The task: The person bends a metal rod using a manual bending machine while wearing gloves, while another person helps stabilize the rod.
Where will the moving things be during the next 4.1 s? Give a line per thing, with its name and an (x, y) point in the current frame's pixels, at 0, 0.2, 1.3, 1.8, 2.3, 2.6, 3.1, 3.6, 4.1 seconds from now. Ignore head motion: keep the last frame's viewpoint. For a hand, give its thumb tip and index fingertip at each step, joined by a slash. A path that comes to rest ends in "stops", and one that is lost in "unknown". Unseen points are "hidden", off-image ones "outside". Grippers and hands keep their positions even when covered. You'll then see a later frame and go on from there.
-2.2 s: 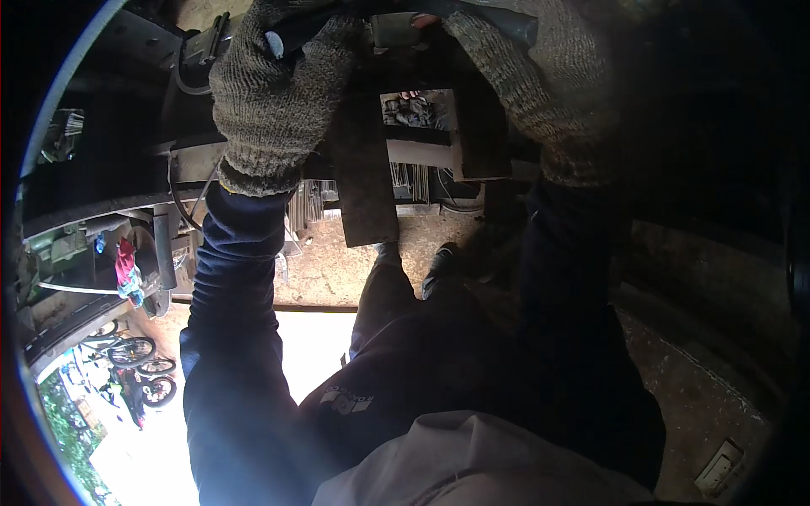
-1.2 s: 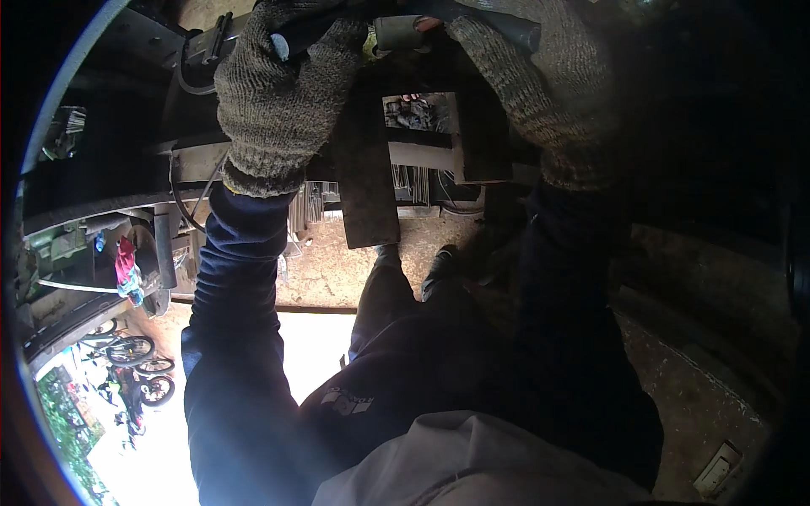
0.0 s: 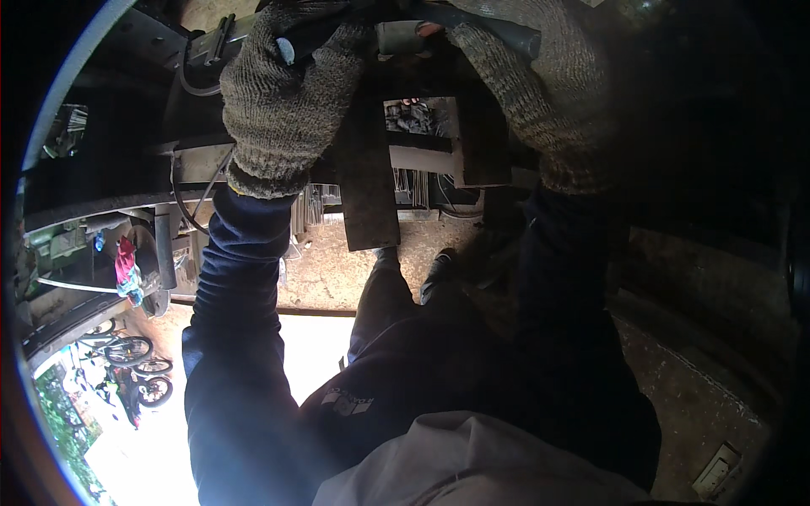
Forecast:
left hand: (343, 39)/(309, 12) (342, 41)/(306, 11) (341, 41)/(309, 5) (344, 44)/(306, 4) (351, 43)/(330, 6) (350, 38)/(337, 2) (351, 41)/(343, 7) (349, 44)/(336, 6) (347, 45)/(335, 8)
right hand: (477, 20)/outside (479, 11)/outside (467, 40)/outside (464, 34)/outside (467, 31)/outside (465, 33)/outside (461, 37)/outside (470, 29)/outside (467, 37)/outside

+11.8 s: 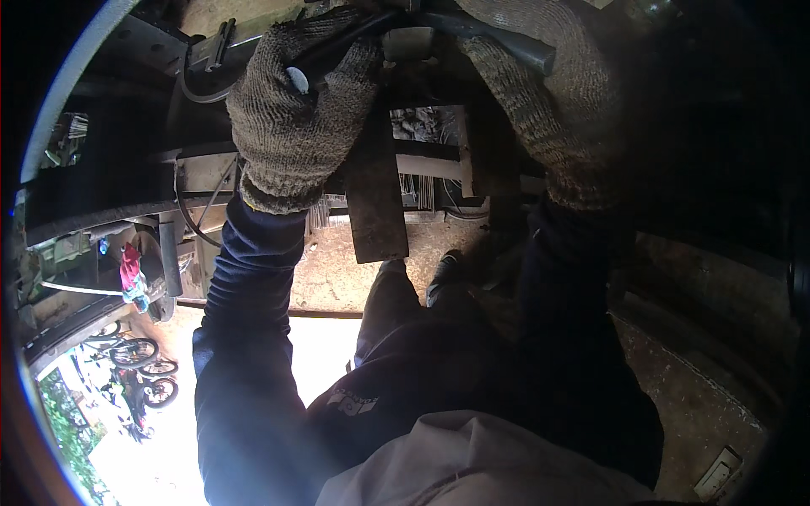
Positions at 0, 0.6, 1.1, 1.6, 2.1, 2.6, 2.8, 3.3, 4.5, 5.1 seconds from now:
left hand: (359, 59)/(338, 15) (355, 59)/(341, 20) (362, 59)/(332, 15) (354, 56)/(328, 20) (363, 58)/(334, 20) (363, 58)/(330, 19) (362, 58)/(328, 14) (364, 59)/(337, 22) (358, 61)/(331, 23) (345, 57)/(321, 16)

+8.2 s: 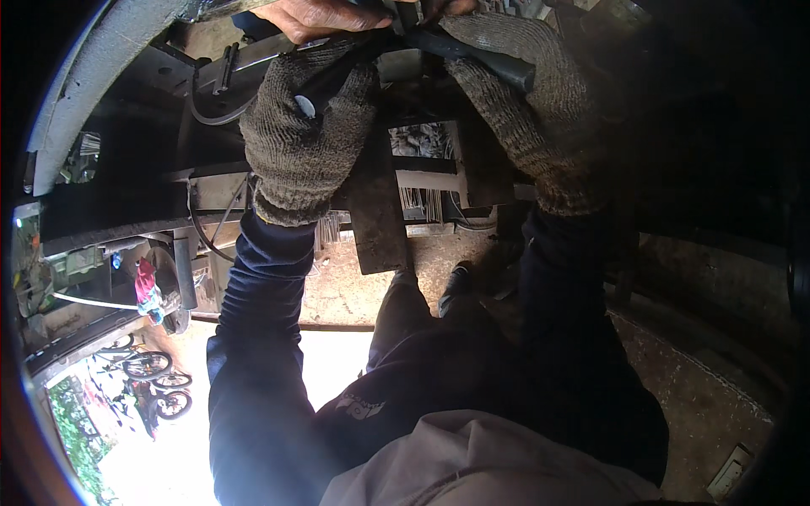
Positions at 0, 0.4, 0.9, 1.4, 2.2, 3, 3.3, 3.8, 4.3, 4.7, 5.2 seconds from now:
left hand: (368, 79)/(335, 46) (358, 79)/(333, 40) (367, 84)/(335, 47) (358, 78)/(329, 41) (367, 81)/(335, 43) (364, 80)/(332, 43) (357, 78)/(332, 40) (367, 81)/(334, 44) (355, 83)/(327, 45) (361, 82)/(332, 48) (359, 81)/(316, 30)
right hand: (474, 63)/(454, 30) (471, 75)/(474, 28) (473, 80)/(475, 32) (466, 77)/(474, 33) (464, 77)/(470, 32) (464, 74)/(468, 28) (469, 77)/(473, 32) (464, 79)/(469, 29) (467, 80)/(460, 37) (465, 75)/(473, 30) (467, 74)/(458, 34)

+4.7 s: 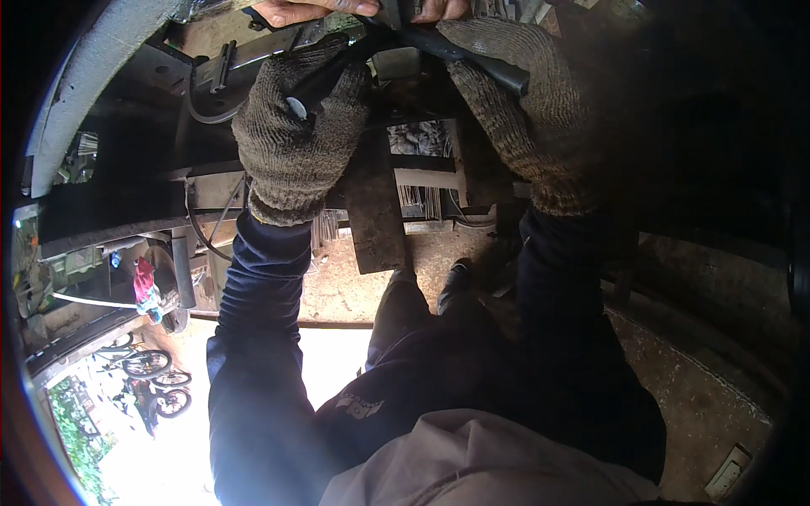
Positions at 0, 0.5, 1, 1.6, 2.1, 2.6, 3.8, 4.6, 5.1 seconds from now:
left hand: (357, 80)/(328, 47) (356, 80)/(311, 28) (358, 83)/(327, 45) stops
right hand: (462, 73)/(470, 28) (465, 72)/(455, 32) (461, 70)/(459, 28) (456, 71)/(456, 29) (465, 73)/(463, 22) (471, 67)/(472, 22) (465, 70)/(471, 31) stops

